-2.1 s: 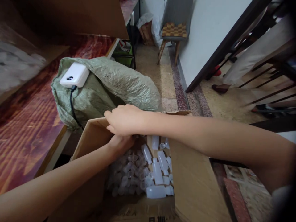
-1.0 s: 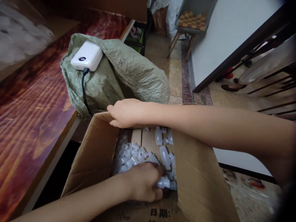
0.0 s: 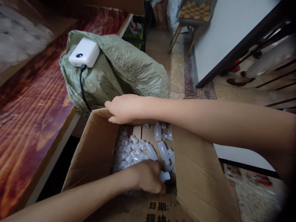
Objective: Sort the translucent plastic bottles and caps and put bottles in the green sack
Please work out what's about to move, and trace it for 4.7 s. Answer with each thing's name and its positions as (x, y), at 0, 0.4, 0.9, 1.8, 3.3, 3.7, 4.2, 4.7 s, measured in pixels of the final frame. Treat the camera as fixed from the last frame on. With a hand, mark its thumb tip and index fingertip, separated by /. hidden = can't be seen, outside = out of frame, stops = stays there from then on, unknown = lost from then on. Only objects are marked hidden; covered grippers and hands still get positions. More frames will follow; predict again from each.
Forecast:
bunch of translucent plastic bottles: (156, 160) (149, 148) (148, 151) (150, 153) (143, 156) (108, 199) outside outside
right hand: (113, 120)/(112, 111) (112, 121)/(111, 111) (113, 123)/(112, 111) (111, 125)/(112, 114) (112, 127)/(113, 117) (108, 126)/(106, 114) (94, 137)/(90, 127) (94, 149)/(95, 142)

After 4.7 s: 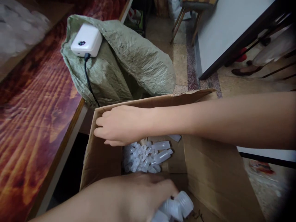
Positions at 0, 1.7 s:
bunch of translucent plastic bottles: (173, 208) (167, 192)
left hand: outside/(173, 210) outside/(176, 196)
right hand: (106, 139)/(105, 134) (134, 148)/(135, 143)

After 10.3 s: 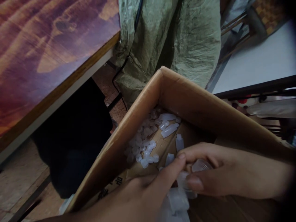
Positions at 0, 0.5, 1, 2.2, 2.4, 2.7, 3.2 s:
bunch of translucent plastic bottles: hidden hidden (162, 213) (168, 210) (168, 210) (168, 209) (165, 213)
translucent plastic bottle: (194, 176) (203, 213) (196, 221) hidden hidden hidden hidden
right hand: (184, 185)/(181, 190) outside/(190, 208) outside/(180, 220) (187, 221)/(192, 214) outside/(193, 220) outside/(191, 216) outside/(175, 216)

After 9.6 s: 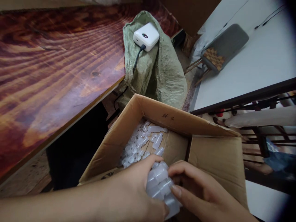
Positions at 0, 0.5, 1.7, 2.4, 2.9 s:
bunch of translucent plastic bottles: (161, 187) (152, 171) (148, 153) (145, 137) (150, 142)
left hand: (167, 216)/(165, 171) (176, 180)/(162, 155) (163, 148)/(162, 144) (160, 131)/(153, 129) (166, 138)/(157, 134)
right hand: (171, 185)/(166, 179) (154, 158)/(155, 156) (166, 164)/(159, 151) (166, 175)/(157, 149) (175, 184)/(161, 149)

